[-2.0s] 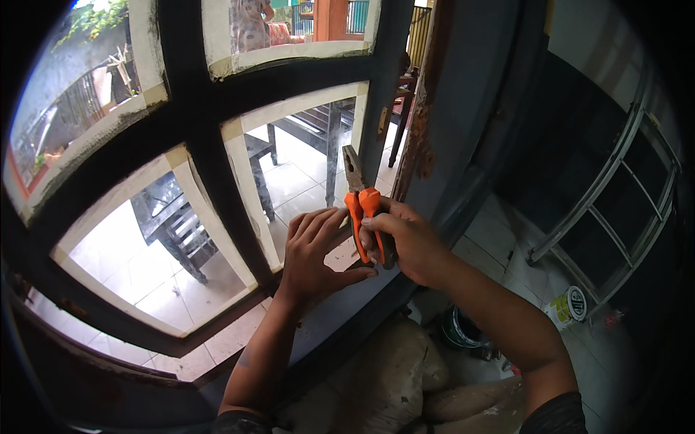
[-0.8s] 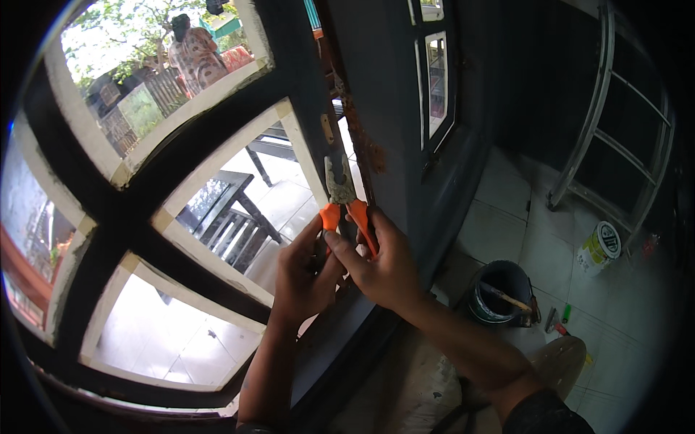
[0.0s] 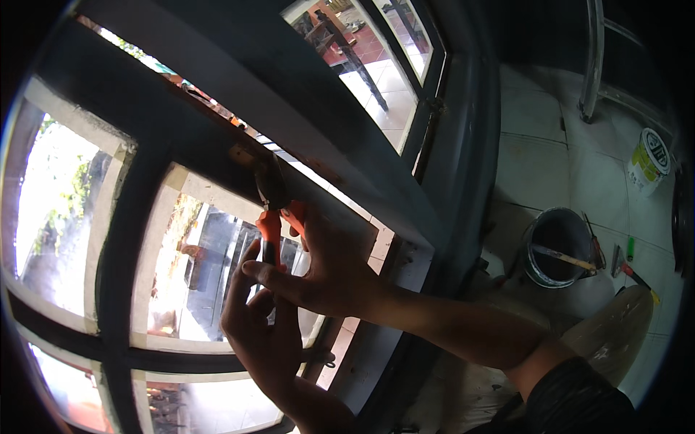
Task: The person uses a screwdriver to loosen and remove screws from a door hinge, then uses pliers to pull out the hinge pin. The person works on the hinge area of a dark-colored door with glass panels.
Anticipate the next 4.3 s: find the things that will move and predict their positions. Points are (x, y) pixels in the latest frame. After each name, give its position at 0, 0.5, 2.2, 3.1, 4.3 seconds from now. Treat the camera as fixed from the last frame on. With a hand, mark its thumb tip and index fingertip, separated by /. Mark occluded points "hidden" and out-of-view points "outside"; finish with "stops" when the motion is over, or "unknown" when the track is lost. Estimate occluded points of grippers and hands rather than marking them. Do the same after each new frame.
orange-handled pliers: (279, 219) (258, 207) (238, 211) (240, 204) (271, 228)
left hand: (278, 279)/(252, 245) (258, 280)/(244, 262) (240, 269)/(221, 255) (235, 275)/(260, 238) (280, 293)/(305, 252)
right hand: (253, 273)/(280, 210) (243, 261)/(287, 215) (225, 248)/(266, 230) (232, 244)/(269, 224) (274, 259)/(305, 230)

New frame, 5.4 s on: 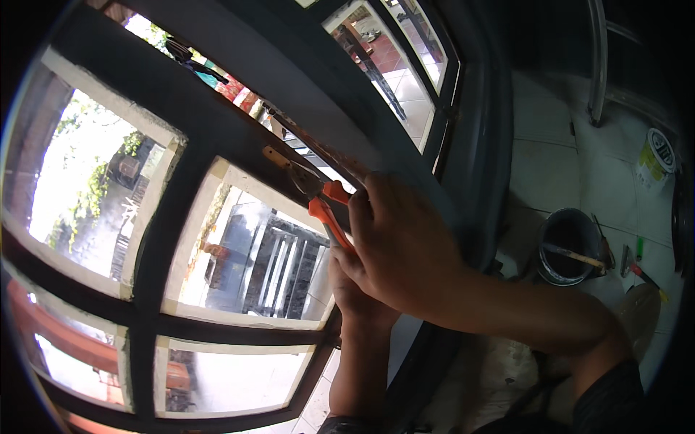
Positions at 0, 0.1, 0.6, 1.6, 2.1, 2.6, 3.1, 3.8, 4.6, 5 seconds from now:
orange-handled pliers: (327, 200) (322, 198) (319, 188) (318, 166) (329, 149) (408, 199) (394, 223) (337, 176) (332, 163) (336, 160)
dark door with glass panels: (144, 321) (147, 324) (152, 317) (152, 317) (153, 308) stops
left hand: (321, 242)/(366, 204) (320, 235)/(375, 195) (311, 215)/(368, 172) (312, 177)/(355, 173) (322, 166)/(367, 178) (330, 171)/(391, 208) (404, 224)/(418, 200) (342, 174)/(366, 174) (340, 166)/(345, 159) (335, 166)/(348, 157)
right hand: (342, 246)/(362, 204) (366, 259)/(374, 193) (387, 254)/(363, 177) (362, 189)/(333, 149) (375, 172)/(339, 130) (449, 258)/(459, 192) (430, 247)/(422, 210) (352, 185)/(334, 160) (397, 179)/(322, 145) (401, 178)/(337, 145)

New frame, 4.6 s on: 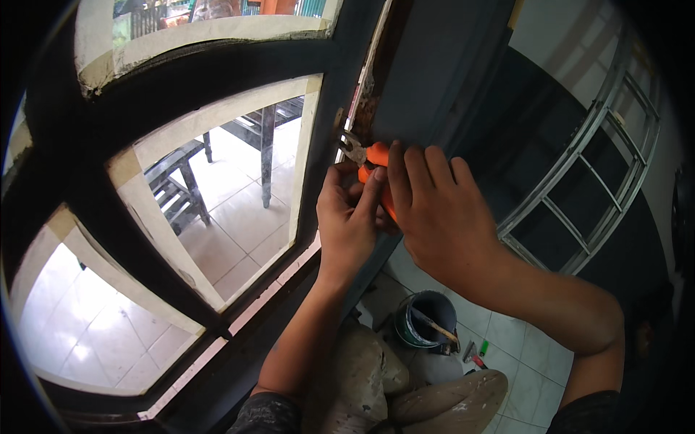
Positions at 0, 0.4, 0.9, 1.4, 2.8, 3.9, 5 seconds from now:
orange-handled pliers: (372, 164) (375, 164) (377, 167) (376, 169) (372, 168) (378, 199) (373, 165)
left hand: (379, 171)/(366, 167) (378, 168)/(369, 168) (376, 157)/(393, 226) (387, 155)/(396, 202) (374, 179)/(348, 220) (403, 212)/(384, 205) (376, 170)/(381, 180)
right hand: (415, 208)/(402, 151) (414, 210)/(401, 158) (417, 212)/(401, 162) (400, 225)/(405, 166) (412, 209)/(427, 189) (402, 221)/(404, 208) (409, 236)/(405, 149)

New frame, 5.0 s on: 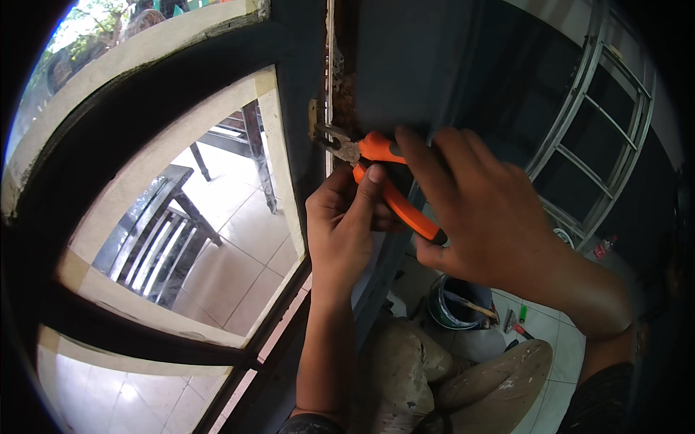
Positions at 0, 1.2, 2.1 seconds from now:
left hand: (375, 165)/(384, 173) (363, 153)/(383, 188) (360, 146)/(370, 180)
right hand: (430, 235)/(406, 134) (424, 196)/(422, 156) (393, 243)/(416, 192)

